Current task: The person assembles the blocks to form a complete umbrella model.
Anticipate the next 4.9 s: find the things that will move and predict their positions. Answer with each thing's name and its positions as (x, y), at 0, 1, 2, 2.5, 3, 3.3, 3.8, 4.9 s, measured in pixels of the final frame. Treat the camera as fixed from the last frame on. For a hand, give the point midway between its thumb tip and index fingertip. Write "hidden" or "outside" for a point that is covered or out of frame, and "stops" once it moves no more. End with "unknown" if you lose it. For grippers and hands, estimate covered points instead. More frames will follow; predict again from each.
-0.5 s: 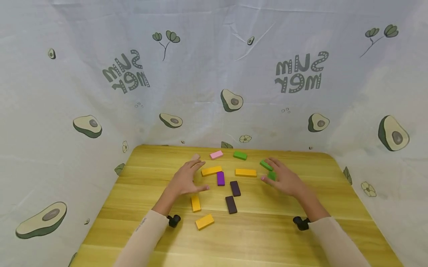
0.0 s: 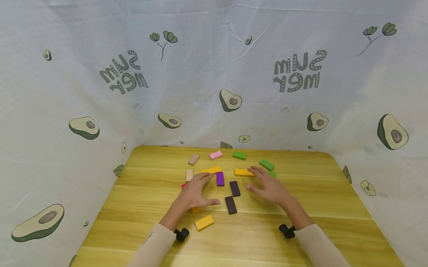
dark brown block: (231, 205) (231, 205) (231, 206) (231, 216) stops
left hand: (225, 189) (239, 206) (240, 208) (241, 218) stops
right hand: (256, 179) (243, 189) stops

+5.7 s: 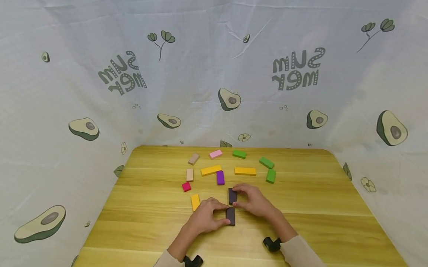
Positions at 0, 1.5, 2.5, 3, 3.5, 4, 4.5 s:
left hand: (238, 216) (238, 216) (238, 217) (238, 217) (238, 217) (238, 215) (232, 199)
right hand: (240, 199) (239, 200) (239, 202) (238, 207) stops

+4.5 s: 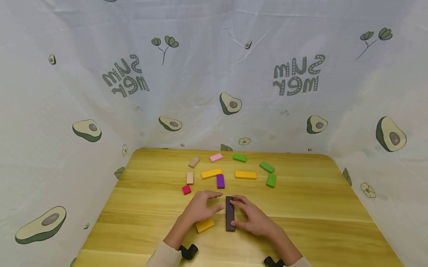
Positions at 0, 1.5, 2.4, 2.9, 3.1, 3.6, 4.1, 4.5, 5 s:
purple block: (220, 181) (221, 183) (227, 188) (229, 190) stops
left hand: (232, 202) (229, 185) (235, 191) (237, 193) (237, 193) (237, 194) (238, 204) (239, 210) (239, 210)

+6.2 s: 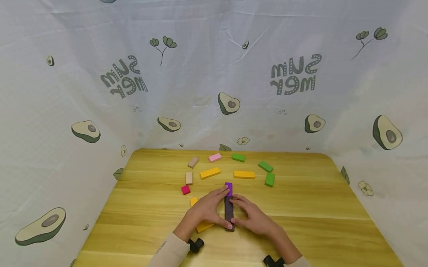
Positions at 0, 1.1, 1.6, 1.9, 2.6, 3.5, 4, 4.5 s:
long yellow block: (244, 174) (244, 174) (243, 175) (242, 177) (238, 180) stops
right hand: (238, 211) (250, 177) (249, 176) (248, 177) (242, 181) stops

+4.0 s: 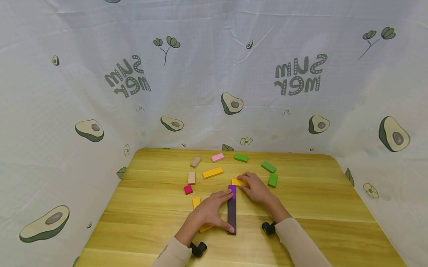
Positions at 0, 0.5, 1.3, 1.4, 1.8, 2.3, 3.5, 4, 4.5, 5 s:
right hand: (246, 183) (246, 184) (246, 184) (246, 184) (247, 183) (244, 194) (240, 203) stops

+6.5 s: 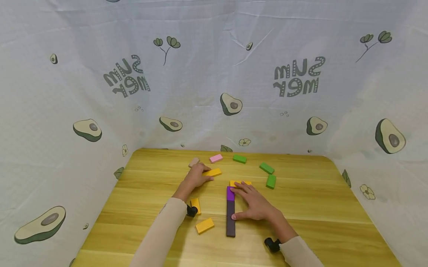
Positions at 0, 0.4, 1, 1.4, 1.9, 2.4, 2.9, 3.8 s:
long yellow block: (211, 173) (215, 177) (220, 183) stops
left hand: (220, 175) (224, 178) (229, 184) (230, 184) (230, 184) (230, 184) (231, 184) (240, 195)

